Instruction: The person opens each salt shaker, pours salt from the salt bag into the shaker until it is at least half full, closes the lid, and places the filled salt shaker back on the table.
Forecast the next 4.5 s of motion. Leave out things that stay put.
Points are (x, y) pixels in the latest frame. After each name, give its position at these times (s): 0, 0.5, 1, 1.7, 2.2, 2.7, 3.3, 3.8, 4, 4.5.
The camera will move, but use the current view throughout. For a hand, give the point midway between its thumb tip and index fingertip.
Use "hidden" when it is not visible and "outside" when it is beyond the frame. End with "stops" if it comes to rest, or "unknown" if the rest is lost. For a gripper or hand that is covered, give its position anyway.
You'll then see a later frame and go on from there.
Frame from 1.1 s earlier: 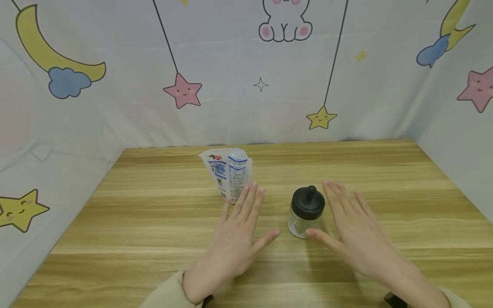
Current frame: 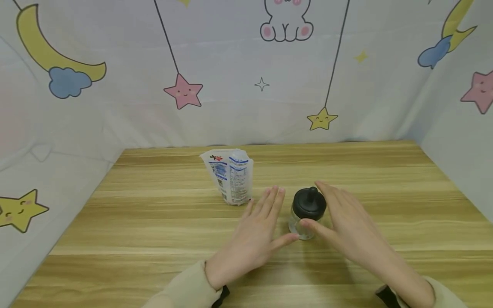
left hand: (286, 210) (291, 209) (295, 209) (300, 209) (302, 212) (303, 215) stops
right hand: (303, 200) (301, 200) (299, 200) (298, 201) (298, 201) (297, 201) (297, 203) (297, 202) (296, 203) (294, 205)

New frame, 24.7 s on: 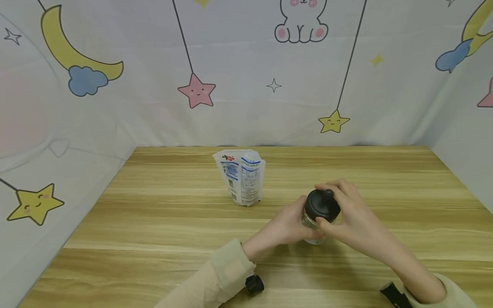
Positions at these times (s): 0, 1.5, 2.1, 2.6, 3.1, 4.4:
black salt shaker lid: (323, 205) (329, 202) (338, 198) (349, 193) (351, 194) (350, 203)
right hand: (309, 202) (316, 200) (324, 196) (335, 192) (338, 192) (337, 202)

